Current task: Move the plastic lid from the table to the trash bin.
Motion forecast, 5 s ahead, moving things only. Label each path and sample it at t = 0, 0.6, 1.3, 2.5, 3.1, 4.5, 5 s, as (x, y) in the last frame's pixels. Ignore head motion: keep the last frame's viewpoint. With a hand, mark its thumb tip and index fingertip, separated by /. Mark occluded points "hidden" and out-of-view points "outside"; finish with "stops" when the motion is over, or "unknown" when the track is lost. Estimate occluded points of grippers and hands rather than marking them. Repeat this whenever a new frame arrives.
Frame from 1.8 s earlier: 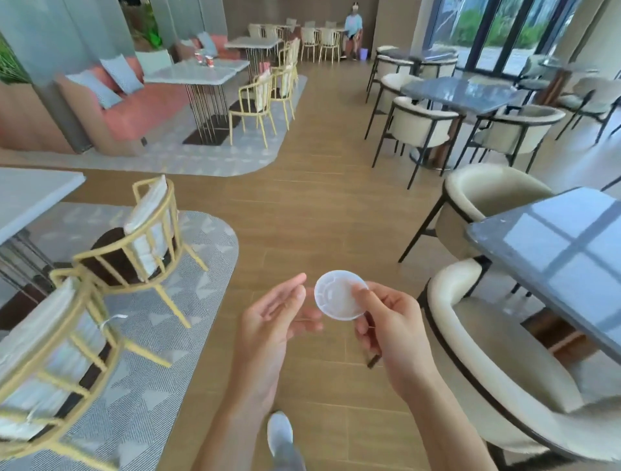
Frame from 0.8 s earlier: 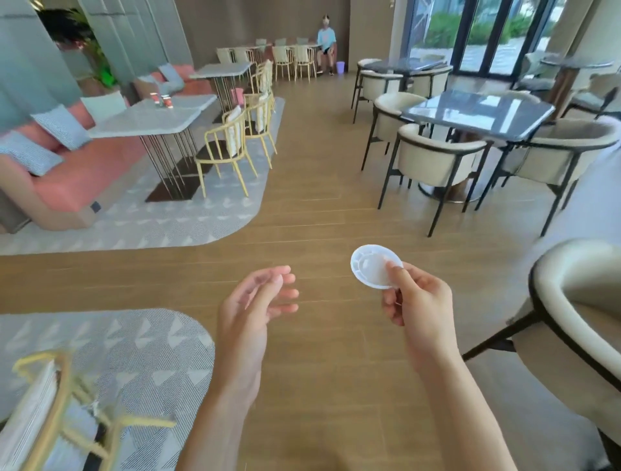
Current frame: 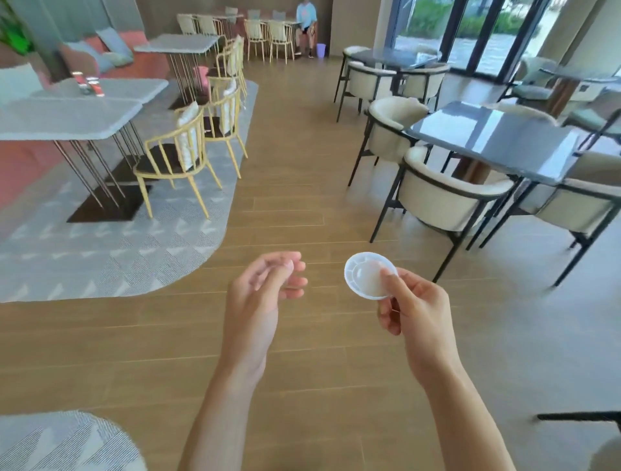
translucent round plastic lid: (371, 276) (360, 130) (310, 75) (323, 42) (318, 27) (310, 14) (311, 10)
left hand: (283, 266)/(299, 262) (313, 129)/(321, 127) (292, 72)/(296, 69) (308, 39)/(310, 38) (308, 25)/(310, 25) (302, 10)/(303, 10) (302, 5)/(303, 5)
right hand: (385, 269)/(369, 277) (367, 128)/(360, 127) (315, 72)/(311, 71) (326, 40)/(324, 39) (320, 26)/(319, 25) (312, 13)/(311, 12) (313, 9)/(312, 8)

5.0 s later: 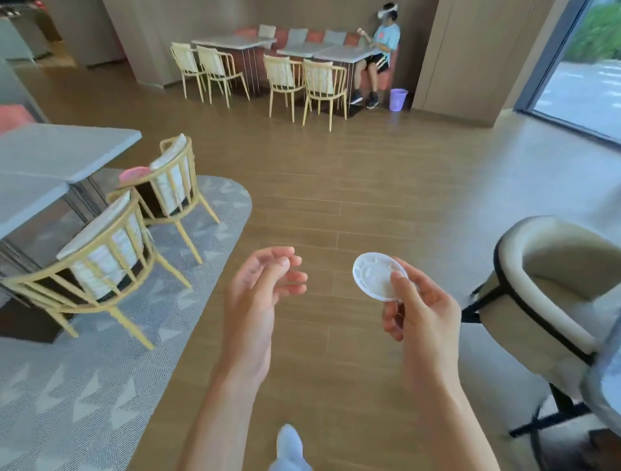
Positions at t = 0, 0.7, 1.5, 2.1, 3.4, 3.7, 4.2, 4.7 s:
translucent round plastic lid: (379, 276) (355, 111) (318, 66) (270, 46) (175, 37) (152, 37) (119, 50) (107, 91)
left hand: (287, 264)/(297, 257) (324, 99)/(330, 97) (301, 65)/(304, 61) (255, 44)/(257, 44) (161, 36)/(162, 34) (142, 38)/(143, 36) (117, 49)/(116, 47) (105, 90)/(106, 92)
right hand: (398, 272)/(386, 257) (363, 114)/(360, 109) (322, 68)/(318, 66) (273, 48)/(270, 46) (177, 38)/(175, 37) (152, 37)/(150, 35) (118, 47)/(115, 48) (105, 91)/(103, 94)

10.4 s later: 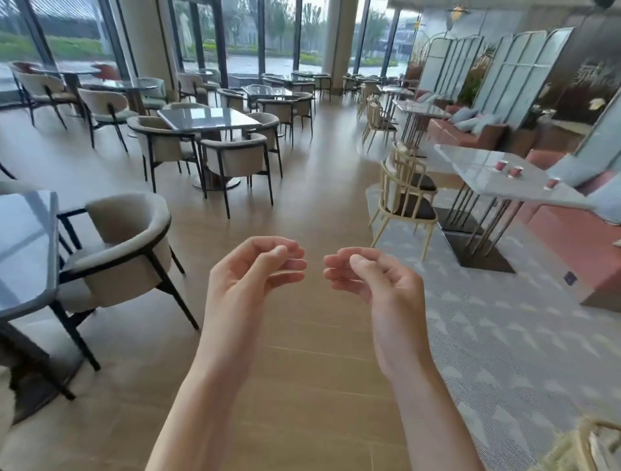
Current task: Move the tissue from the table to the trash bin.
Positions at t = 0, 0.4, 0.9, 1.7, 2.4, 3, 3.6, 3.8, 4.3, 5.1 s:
left hand: (284, 251)/(296, 255) (306, 143)/(313, 147) (287, 99)/(292, 100) (310, 81)/(314, 81) (319, 71)/(322, 70) (322, 66)/(324, 66) (324, 52)/(327, 52) (325, 50)/(328, 50) (322, 51)/(325, 52) (319, 52)/(319, 52)
right hand: (355, 261)/(337, 261) (345, 155)/(336, 152) (315, 108)/(308, 106) (327, 86)/(324, 84) (332, 73)/(329, 72) (335, 68)/(332, 68) (333, 52)/(331, 51) (332, 51)/(331, 51) (327, 51)/(327, 51) (319, 53)/(320, 52)

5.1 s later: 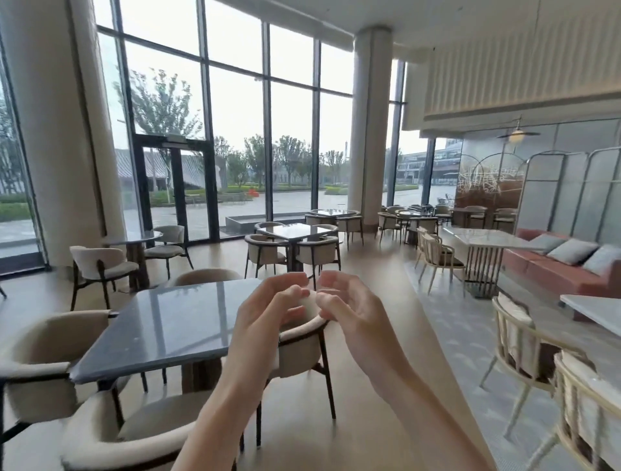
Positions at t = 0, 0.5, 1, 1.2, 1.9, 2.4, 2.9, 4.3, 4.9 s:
left hand: (297, 290)/(311, 278) (370, 237)/(375, 236) (370, 206)/(373, 206) (367, 206)/(370, 206) (380, 202)/(382, 203) (369, 199)/(370, 199) (365, 195)/(368, 194) (368, 189)/(369, 189) (355, 189)/(356, 189)
right hand: (313, 288)/(316, 273) (385, 238)/(384, 233) (375, 206)/(371, 205) (372, 206)/(369, 204) (385, 204)/(383, 203) (376, 200)/(375, 200) (373, 197)/(372, 196) (372, 189)/(372, 189) (360, 189)/(359, 189)

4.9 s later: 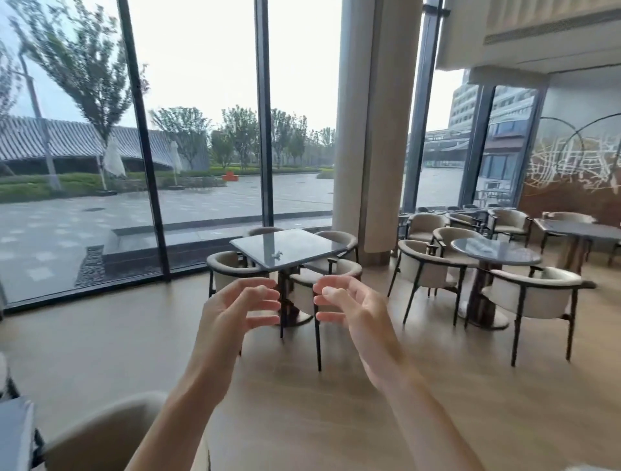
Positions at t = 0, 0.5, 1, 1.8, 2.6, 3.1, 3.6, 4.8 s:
larger crumpled white tissue: (277, 256) (277, 256) (277, 256) (277, 256) (277, 256) (277, 257) (273, 258) (310, 237)
small crumpled white tissue: hidden (280, 254) (280, 254) (280, 254) (280, 254) (279, 254) (279, 264) (318, 242)
left hand: (262, 293)/(278, 285) (312, 244)/(319, 242) (274, 226)/(279, 225) (258, 221)/(261, 221) (270, 239)/(271, 238) (278, 253)/(278, 255) (271, 256)/(272, 256) (311, 235)/(311, 233)
right hand: (324, 290)/(316, 286) (330, 241)/(326, 239) (295, 227)/(292, 225) (273, 223)/(272, 223) (280, 241)/(280, 241) (280, 249)/(278, 248) (281, 256)/(279, 257) (313, 239)/(312, 238)

